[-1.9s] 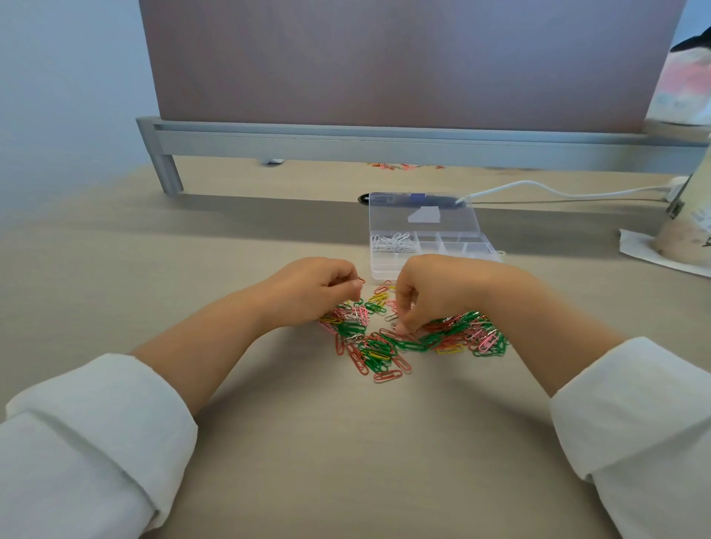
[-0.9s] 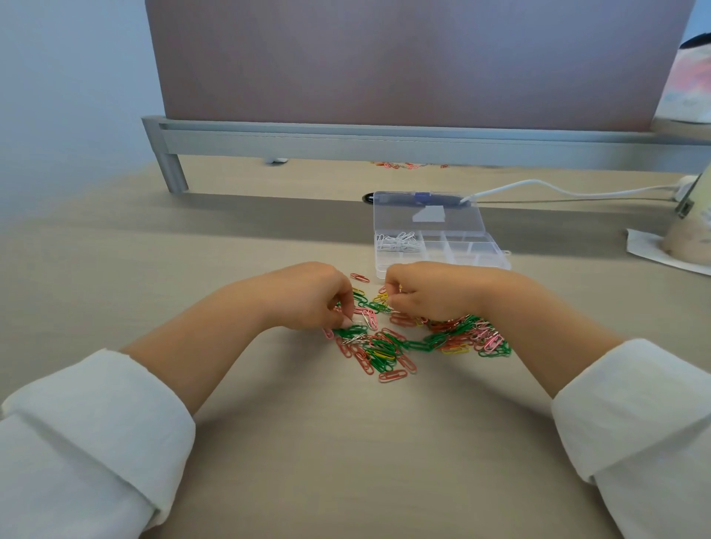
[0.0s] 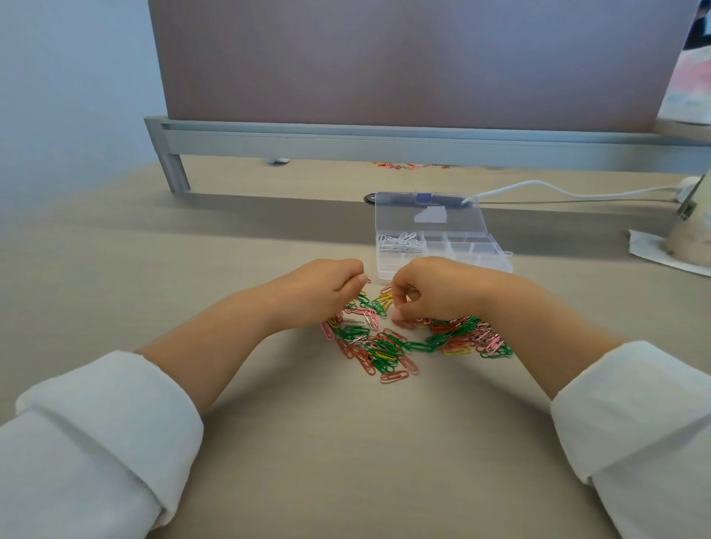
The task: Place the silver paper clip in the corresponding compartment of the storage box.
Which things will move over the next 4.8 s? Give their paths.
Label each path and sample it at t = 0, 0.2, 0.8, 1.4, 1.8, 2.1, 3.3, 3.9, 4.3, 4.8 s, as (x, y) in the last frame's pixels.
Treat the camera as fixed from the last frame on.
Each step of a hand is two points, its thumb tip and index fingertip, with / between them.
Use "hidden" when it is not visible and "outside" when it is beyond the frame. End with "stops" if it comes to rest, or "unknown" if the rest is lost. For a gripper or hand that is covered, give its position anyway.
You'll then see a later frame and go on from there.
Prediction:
pile of colored paper clips: (414, 335) (414, 335) (414, 335) (414, 335) (414, 335) (414, 335) (402, 343) (405, 341) (398, 352) (398, 352)
left hand: (367, 274)/(350, 292) (353, 273)/(341, 286) (352, 269)/(352, 292) (352, 317)/(353, 312) (351, 282)/(346, 291) (360, 269)/(343, 289) (332, 274)/(344, 291) (360, 346)/(347, 323) (337, 343)/(342, 329) (337, 336)/(335, 331)
right hand: (386, 313)/(401, 310) (379, 279)/(384, 287) (363, 321)/(372, 311) (373, 317)/(381, 313) (370, 312)/(372, 307) (371, 312)/(374, 308) (355, 345)/(360, 333) (376, 328)/(375, 325) (375, 337)/(379, 330) (383, 335)/(385, 332)

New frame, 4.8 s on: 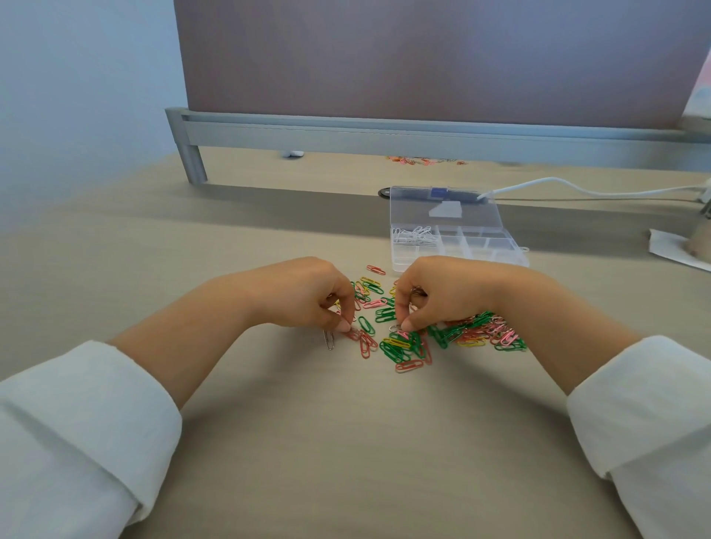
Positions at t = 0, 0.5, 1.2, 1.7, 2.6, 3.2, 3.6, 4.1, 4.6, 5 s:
pair of silver paper clips: hidden hidden (449, 422) (449, 422) (399, 377) hidden hidden hidden hidden hidden
left hand: (352, 325)/(350, 320) (345, 277)/(339, 289) (351, 272)/(326, 297) (334, 351)/(334, 342) (357, 289)/(349, 306) (343, 255)/(336, 286) (312, 258)/(325, 275) (335, 306)/(333, 297) (343, 290)/(339, 290) (387, 309)/(396, 296)
right hand: (397, 325)/(399, 323) (381, 292)/(388, 299) (361, 274)/(402, 298) (367, 315)/(379, 326) (399, 371)/(406, 368) (380, 302)/(392, 323) (364, 274)/(357, 296) (349, 302)/(354, 301) (372, 284)/(377, 293) (413, 275)/(393, 291)

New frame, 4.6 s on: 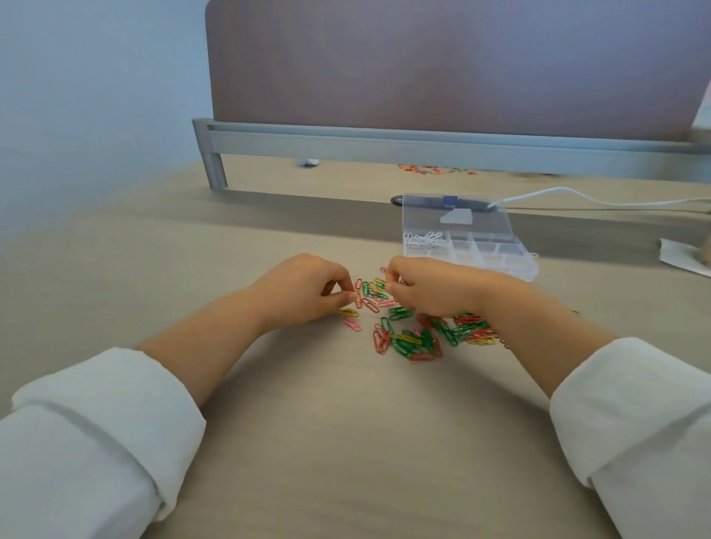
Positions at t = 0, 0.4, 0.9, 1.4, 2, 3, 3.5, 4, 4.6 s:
pile of colored paper clips: (427, 327) (427, 327) (427, 327) (477, 320) (459, 325) stops
left hand: (358, 289)/(354, 289) (400, 307)/(409, 295) (473, 327)/(462, 311) (447, 322)/(445, 308) (452, 315)/(451, 307) (453, 302)/(438, 303) (447, 285)/(460, 290) (441, 276)/(434, 297) (460, 275)/(468, 291)
right hand: (386, 283)/(390, 292) (425, 276)/(405, 291) (476, 257)/(517, 292) (478, 283)/(505, 314) (490, 313)/(495, 312) (480, 302)/(492, 308) (489, 294)/(477, 297) (497, 294)/(481, 300) (481, 302)/(484, 306)

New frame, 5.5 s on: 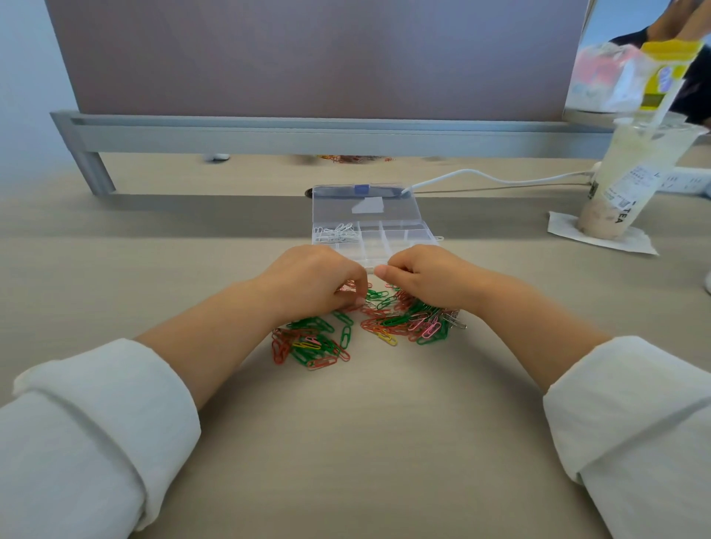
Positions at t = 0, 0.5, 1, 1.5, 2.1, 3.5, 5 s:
left hand: (368, 290)/(372, 285) (357, 282)/(367, 274) (364, 299)/(364, 285) (361, 288)/(355, 288) (325, 240)/(320, 254) (321, 281)/(315, 282) (312, 307)/(308, 304)
right hand: (371, 267)/(405, 287) (378, 302)/(386, 300) (379, 303)/(387, 301) (365, 295)/(373, 295) (364, 280)/(368, 286) (349, 276)/(355, 279) (336, 273)/(369, 295)

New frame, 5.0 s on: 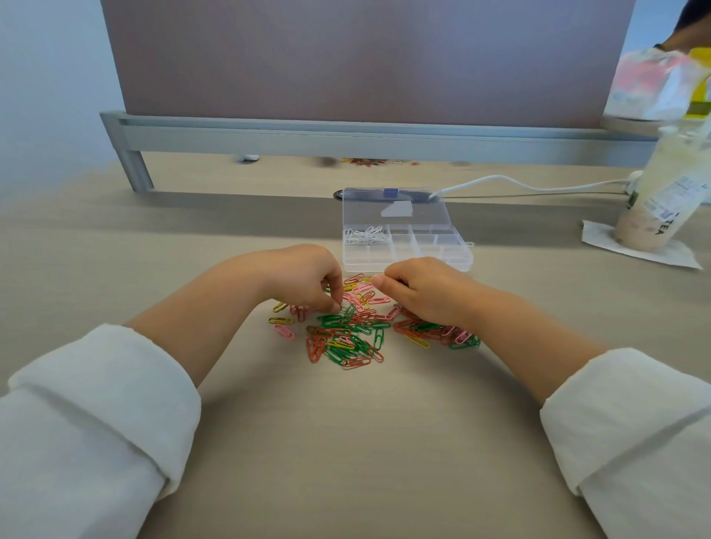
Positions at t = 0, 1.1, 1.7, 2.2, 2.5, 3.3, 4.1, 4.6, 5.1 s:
pile of colored paper clips: (374, 323) (374, 323) (374, 323) (374, 323) (395, 323) (402, 324) stops
left hand: (344, 307)/(341, 304) (347, 305)/(342, 303) (359, 255)/(350, 267) (401, 267)/(412, 286) (443, 261)/(417, 292) (421, 316)/(421, 310) (415, 320)/(411, 311) (414, 321)/(412, 315) (429, 273)/(421, 284)
right hand: (370, 274)/(402, 298) (370, 274)/(401, 298) (393, 246)/(424, 282) (442, 305)/(456, 304) (442, 327)/(436, 318) (443, 282)/(457, 295) (441, 285)/(450, 292) (445, 282)/(439, 289) (448, 261)/(482, 294)

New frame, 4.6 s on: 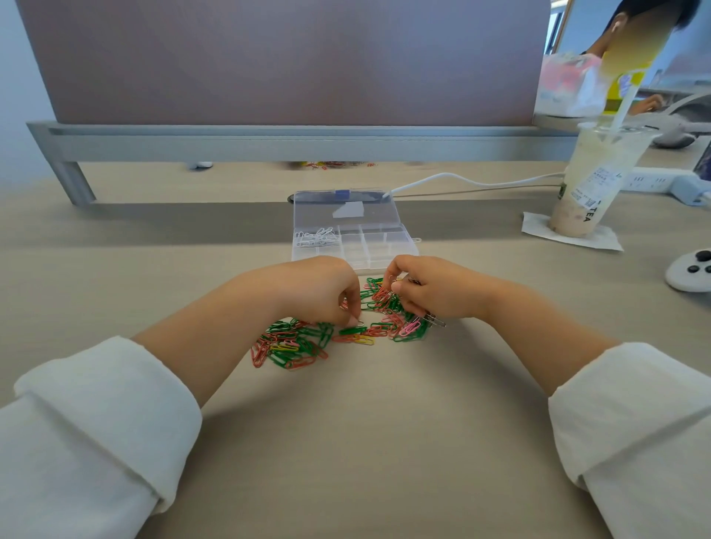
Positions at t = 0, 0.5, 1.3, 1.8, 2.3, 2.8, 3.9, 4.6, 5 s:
left hand: (361, 318)/(360, 313) (372, 270)/(365, 281) (403, 257)/(388, 287) (385, 293)/(389, 292) (382, 300)/(386, 296) (384, 300)/(382, 296) (402, 276)/(399, 283) (385, 258)/(382, 270) (405, 248)/(374, 277)
right hand: (390, 278)/(384, 285) (390, 257)/(422, 287) (418, 310)/(421, 310) (422, 317)/(427, 313) (419, 280)/(418, 287) (408, 263)/(438, 291) (425, 307)/(429, 306) (428, 290)/(430, 295) (428, 282)/(423, 297)

